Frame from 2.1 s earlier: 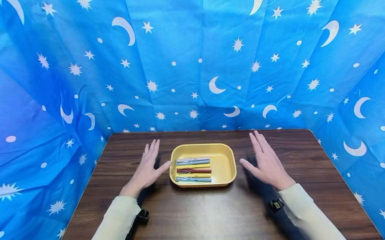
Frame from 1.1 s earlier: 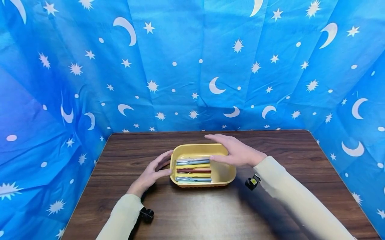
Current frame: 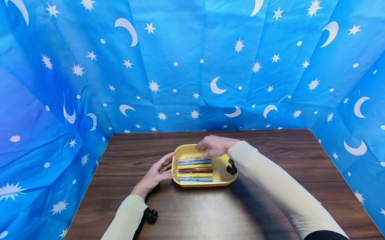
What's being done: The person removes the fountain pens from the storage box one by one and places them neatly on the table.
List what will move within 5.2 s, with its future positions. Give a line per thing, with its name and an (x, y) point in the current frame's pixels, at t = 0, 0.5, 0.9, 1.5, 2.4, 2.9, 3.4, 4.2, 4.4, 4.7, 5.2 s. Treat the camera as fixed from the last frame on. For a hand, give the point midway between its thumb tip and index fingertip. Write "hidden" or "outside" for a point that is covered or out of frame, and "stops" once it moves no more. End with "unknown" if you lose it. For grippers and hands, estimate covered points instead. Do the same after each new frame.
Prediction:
pale pink fountain pen: (194, 159) (194, 159) (194, 159) (194, 159) (195, 161) (196, 160) (199, 159) (206, 151) (210, 147) (217, 144) (227, 145)
right hand: (190, 152) (193, 154) (195, 158) (195, 158) (196, 159) (199, 159) (199, 158) (209, 149) (213, 147) (219, 146) (229, 144)

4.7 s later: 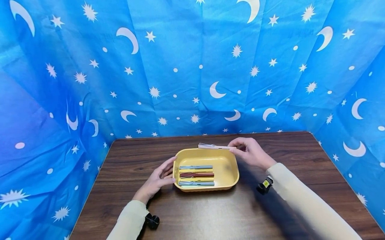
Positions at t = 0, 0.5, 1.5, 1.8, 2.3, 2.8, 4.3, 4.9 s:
pale pink fountain pen: (217, 147) (227, 148) (251, 150) (255, 153) (259, 157) (258, 158) (257, 158) (256, 156)
right hand: (220, 149) (229, 147) (252, 150) (256, 152) (259, 156) (257, 156) (254, 157) (253, 156)

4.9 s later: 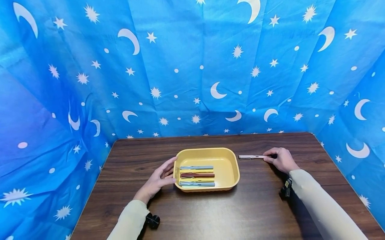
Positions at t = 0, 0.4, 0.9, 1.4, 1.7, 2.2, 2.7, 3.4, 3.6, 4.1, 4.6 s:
pale pink fountain pen: (255, 157) (257, 157) (258, 158) (256, 161) (257, 166) stops
right hand: (254, 156) (254, 156) (254, 156) (254, 156) (254, 155) (237, 141) (212, 140) (195, 147) (193, 152) (192, 155) (191, 163)

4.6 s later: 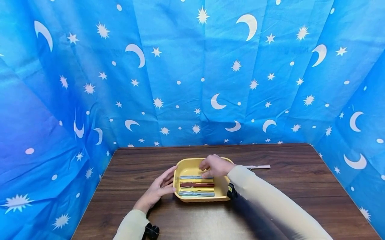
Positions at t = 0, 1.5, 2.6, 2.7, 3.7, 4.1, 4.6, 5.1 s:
light blue fountain pen: (196, 177) (197, 177) (198, 176) (198, 176) (207, 169) (217, 164) (239, 159) (253, 161)
right hand: (191, 171) (193, 178) (196, 175) (195, 175) (203, 167) (213, 164) (232, 159) (247, 161)

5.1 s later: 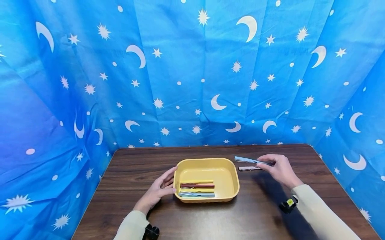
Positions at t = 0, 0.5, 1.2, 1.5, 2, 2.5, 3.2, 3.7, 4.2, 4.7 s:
light blue fountain pen: (253, 161) (259, 170) (260, 176) (260, 177) (260, 176) (259, 176) (259, 176) (258, 176) (257, 177) (251, 177)
right hand: (247, 162) (253, 170) stops

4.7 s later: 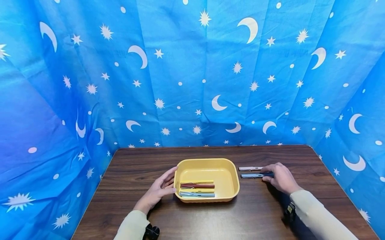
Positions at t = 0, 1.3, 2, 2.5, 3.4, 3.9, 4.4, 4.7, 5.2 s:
right hand: (252, 171) (228, 150) (200, 154) (189, 160) (191, 172) (192, 177) (193, 181) stops

